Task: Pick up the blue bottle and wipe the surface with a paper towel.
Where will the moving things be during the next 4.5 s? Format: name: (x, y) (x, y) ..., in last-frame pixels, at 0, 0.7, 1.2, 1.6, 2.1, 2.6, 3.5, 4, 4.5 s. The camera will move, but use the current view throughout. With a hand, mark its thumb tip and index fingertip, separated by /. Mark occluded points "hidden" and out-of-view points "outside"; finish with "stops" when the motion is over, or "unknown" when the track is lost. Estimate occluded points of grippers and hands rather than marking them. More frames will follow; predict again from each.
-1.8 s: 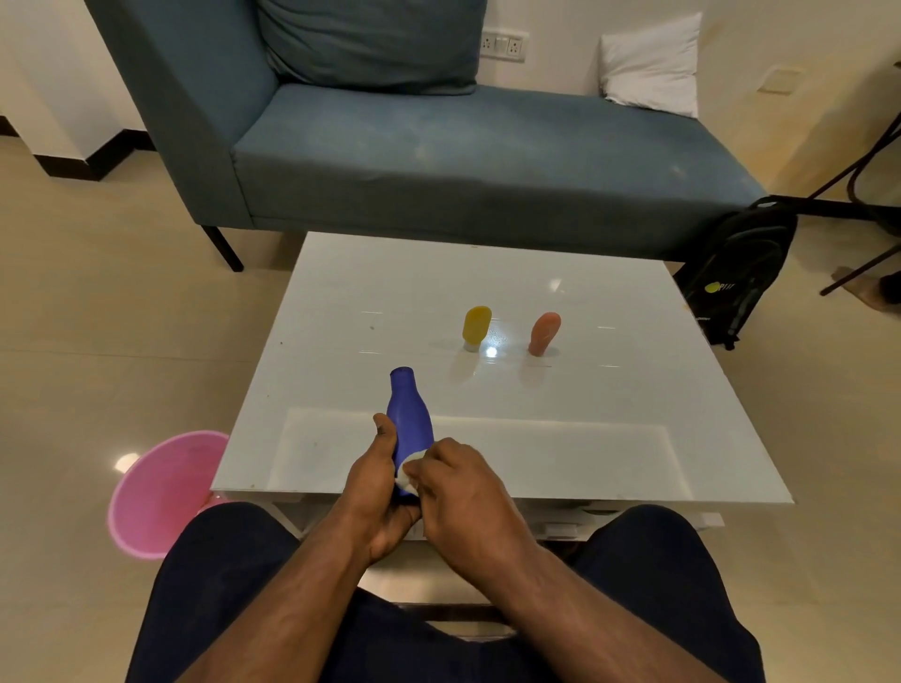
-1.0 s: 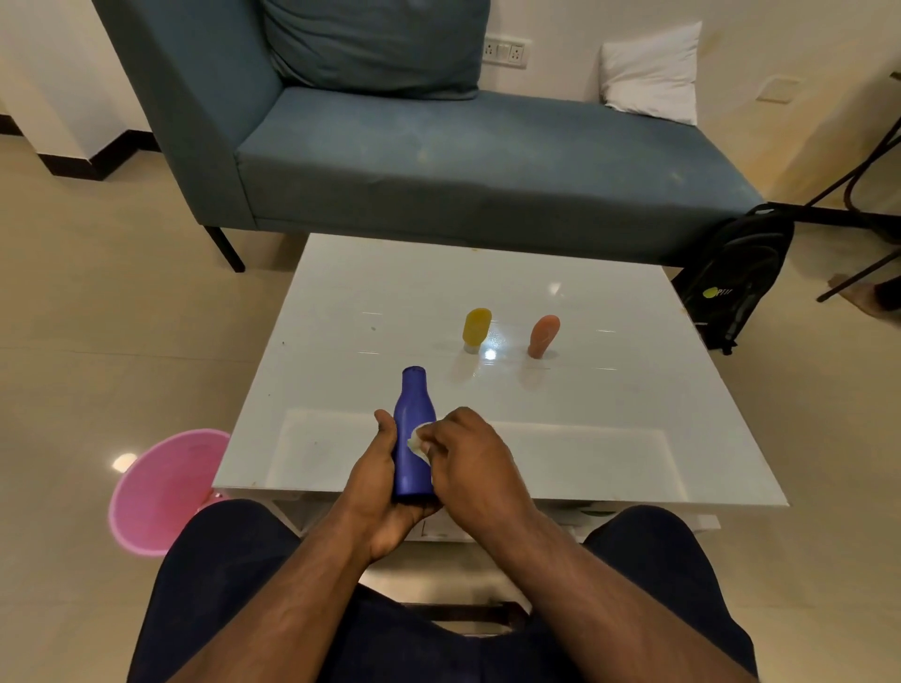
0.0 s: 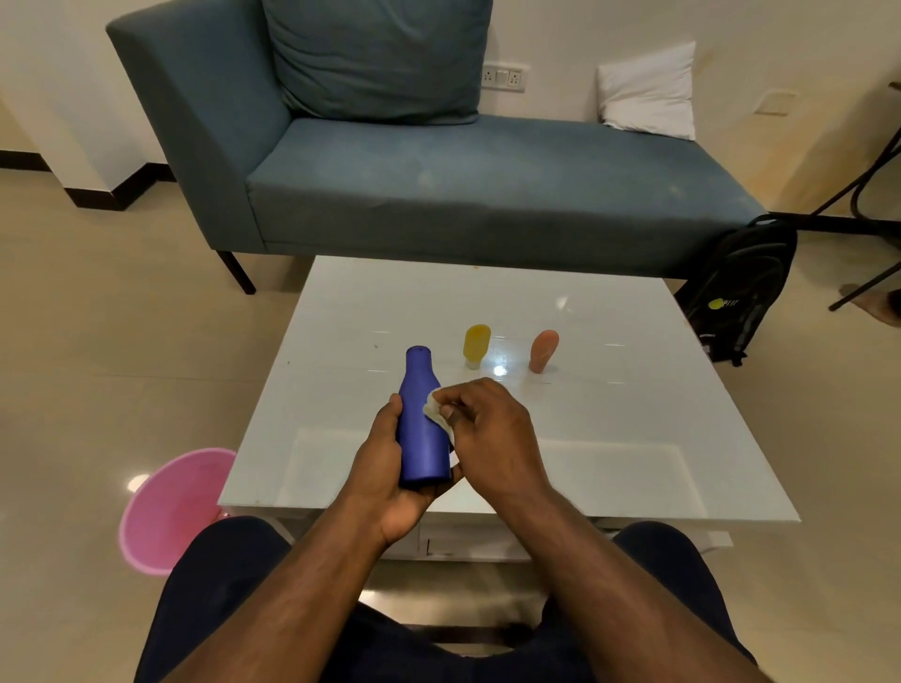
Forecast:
blue bottle: (421, 418) (412, 400) (416, 391) (417, 388) (406, 393) (417, 393) (435, 400) (442, 407) (465, 405)
white folded paper towel: (435, 410) (422, 435) (426, 418) (422, 424) (417, 413) (441, 407) (438, 378) (458, 393) (480, 409)
left hand: (405, 400)/(436, 406) (396, 380)/(428, 392) (400, 373)/(434, 381) (403, 369)/(439, 383) (408, 376)/(436, 389) (414, 377)/(439, 376) (430, 370)/(464, 394) (425, 376)/(466, 395) (459, 384)/(473, 392)
right hand: (437, 407)/(432, 405) (429, 436)/(422, 428) (432, 422)/(424, 414) (430, 428)/(415, 418) (425, 433)/(410, 422) (444, 391)/(442, 389) (445, 372)/(441, 367) (456, 388)/(454, 383) (482, 402)/(485, 394)

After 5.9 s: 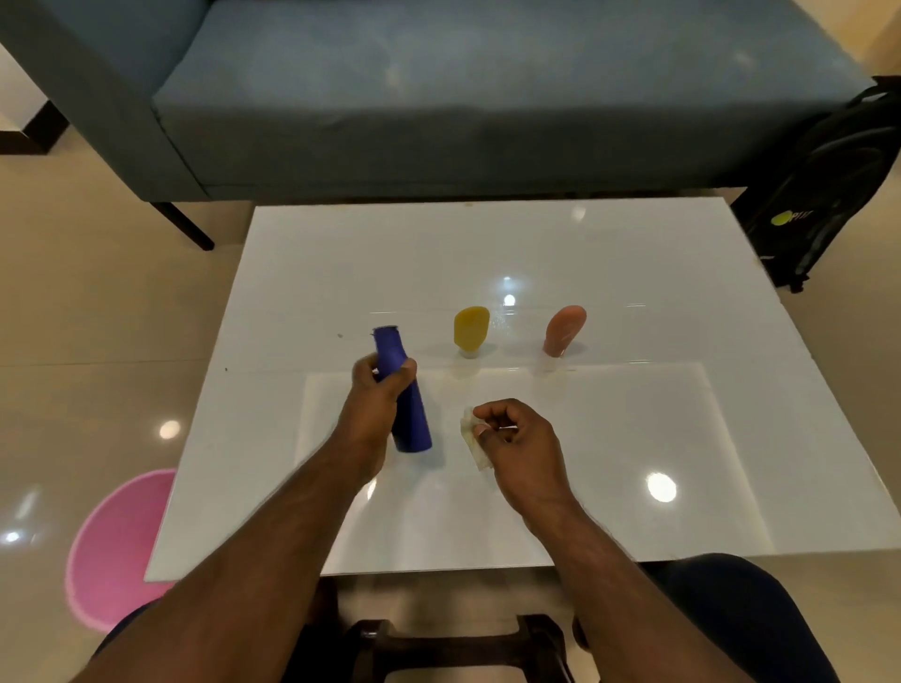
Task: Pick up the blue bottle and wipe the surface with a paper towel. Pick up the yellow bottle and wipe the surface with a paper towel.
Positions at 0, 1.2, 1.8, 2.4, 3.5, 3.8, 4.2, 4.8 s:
blue bottle: (401, 391) (381, 330) stops
yellow bottle with white cap: (470, 331) (470, 331) (470, 331) (474, 332) (450, 594) (439, 602) (429, 604) (426, 593)
white folded paper towel: (473, 435) (490, 435) (490, 435) (507, 433) (442, 517) (435, 524) (422, 536) (416, 549)
left hand: (411, 366)/(394, 361) (389, 349)/(374, 319) (422, 413)/(415, 391) (483, 347)/(463, 324) (416, 594)/(455, 554) (407, 604)/(445, 563) (403, 602)/(442, 561) (401, 597)/(439, 554)
right hand: (476, 418)/(478, 412) (493, 421)/(493, 416) (494, 423)/(494, 419) (513, 421)/(512, 415) (460, 530)/(443, 499) (449, 544)/(437, 499) (438, 563)/(422, 515) (429, 579)/(416, 520)

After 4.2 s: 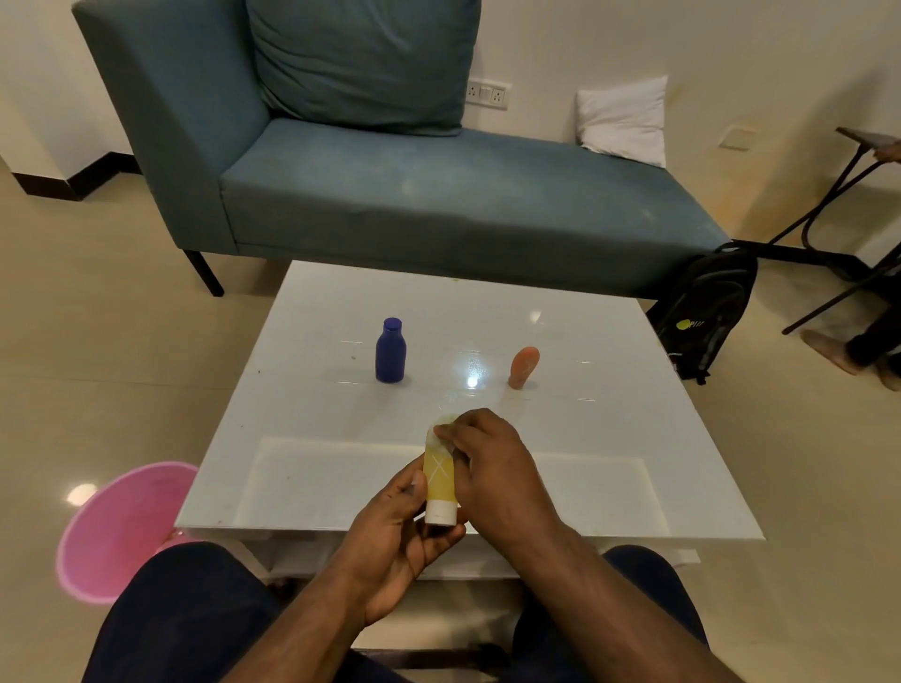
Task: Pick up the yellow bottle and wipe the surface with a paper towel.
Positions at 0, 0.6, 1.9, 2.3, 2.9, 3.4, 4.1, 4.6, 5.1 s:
yellow bottle with white cap: (439, 476) (438, 471) (432, 455) (432, 453) (436, 454) (433, 453) (435, 450) (434, 452) (445, 452)
white folded paper towel: (438, 435) (433, 442) (430, 451) (441, 449) (445, 422) (427, 443) (426, 446) (427, 436) (455, 416)
left hand: (421, 478)/(445, 461) (420, 476)/(443, 459) (413, 466)/(434, 448) stops
right hand: (447, 449)/(438, 425) (441, 458)/(434, 426) (437, 463)/(428, 440) (443, 470)/(435, 448) (453, 434)/(441, 419) (431, 465)/(423, 440) (432, 466)/(422, 434) (429, 460)/(422, 426) (453, 431)/(449, 409)

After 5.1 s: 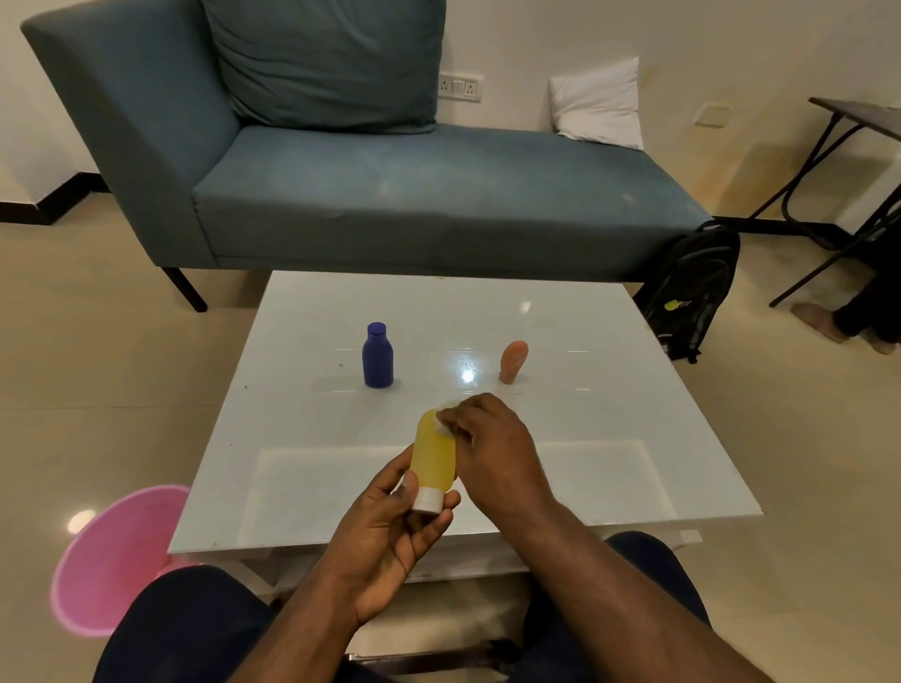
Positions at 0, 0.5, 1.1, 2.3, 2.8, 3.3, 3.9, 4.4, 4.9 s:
yellow bottle with white cap: (434, 459) (413, 451) (405, 472) (404, 477) (401, 479) (414, 482) stops
white folded paper towel: (443, 420) (424, 455) (406, 443) (419, 445) (398, 471) (413, 432) (404, 461) (402, 474) (424, 434)
left hand: (413, 478)/(425, 452) (397, 473)/(413, 448) (397, 483)/(410, 444) (377, 454)/(418, 465) (380, 461)/(426, 467) (396, 464)/(427, 466) (388, 463)/(430, 466) (381, 459)/(427, 464) (391, 460)/(421, 459)
right hand: (443, 436)/(437, 413) (431, 468)/(415, 453) (420, 449)/(406, 439) (437, 451)/(422, 433) (402, 496)/(394, 469) (413, 456)/(410, 427) (406, 493)/(399, 461) (407, 505)/(398, 475) (436, 449)/(421, 438)

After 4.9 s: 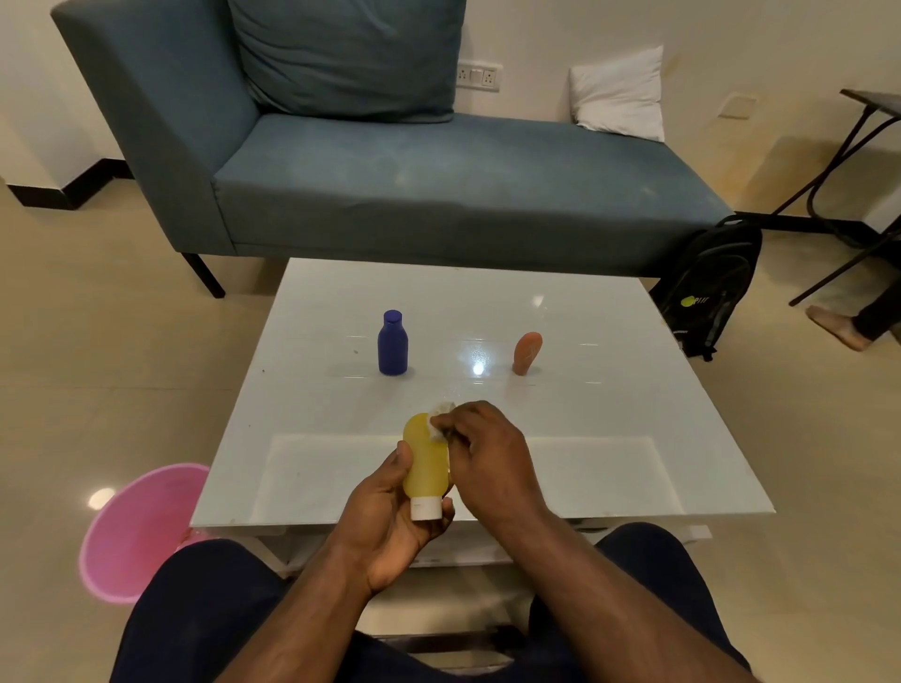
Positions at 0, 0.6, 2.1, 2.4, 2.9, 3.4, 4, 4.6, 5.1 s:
white folded paper towel: (439, 420) (430, 471) (445, 425) (441, 423) (419, 456) (412, 483) (431, 446) (428, 460) (419, 451)
left hand: (406, 443)/(435, 444) (393, 446)/(435, 452) (420, 457)/(439, 447) (419, 453)/(442, 450) (393, 443)/(443, 449) (391, 440)/(440, 453) (408, 449)/(436, 441) (403, 448)/(425, 433) (408, 451)/(417, 423)
right hand: (451, 434)/(436, 423) (440, 483)/(422, 469) (449, 440)/(443, 412) (443, 441)/(441, 411) (430, 474)/(419, 449) (418, 500)/(403, 478) (446, 449)/(431, 441) (437, 468)/(422, 460) (433, 444)/(423, 438)

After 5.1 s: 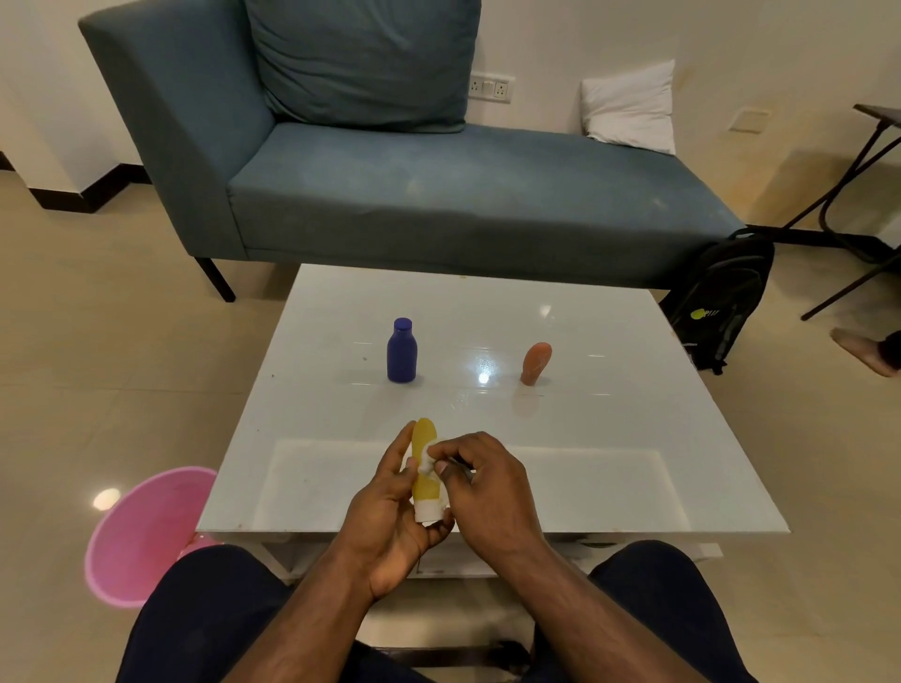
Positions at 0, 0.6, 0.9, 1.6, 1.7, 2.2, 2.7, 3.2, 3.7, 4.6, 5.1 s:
yellow bottle with white cap: (425, 470) (440, 477) (432, 476) (424, 439) (424, 437) (424, 436) (439, 435) (443, 442) (449, 444) (451, 441) (470, 458)
white folded paper towel: (429, 460) (446, 435) (437, 451) (456, 437) (449, 435) (442, 438) (459, 411) (455, 404) (467, 402) (455, 426) (493, 421)
left hand: (417, 460)/(427, 432) (428, 459)/(453, 451) (414, 453)/(449, 457) (415, 416)/(436, 419) (416, 414)/(437, 420) (419, 411)/(448, 421) (430, 415)/(446, 401) (446, 407)/(460, 417) (435, 409)/(455, 422) (439, 412)/(462, 428) (466, 440)/(475, 436)
right hand: (443, 454)/(433, 448) (455, 438)/(443, 425) (448, 459)/(435, 444) (467, 444)/(452, 431) (462, 445)/(448, 429) (458, 452)/(445, 440) (473, 409)/(458, 401) (471, 405)/(457, 398) (479, 409)/(465, 398) (460, 445)/(451, 427) (500, 429)/(489, 417)

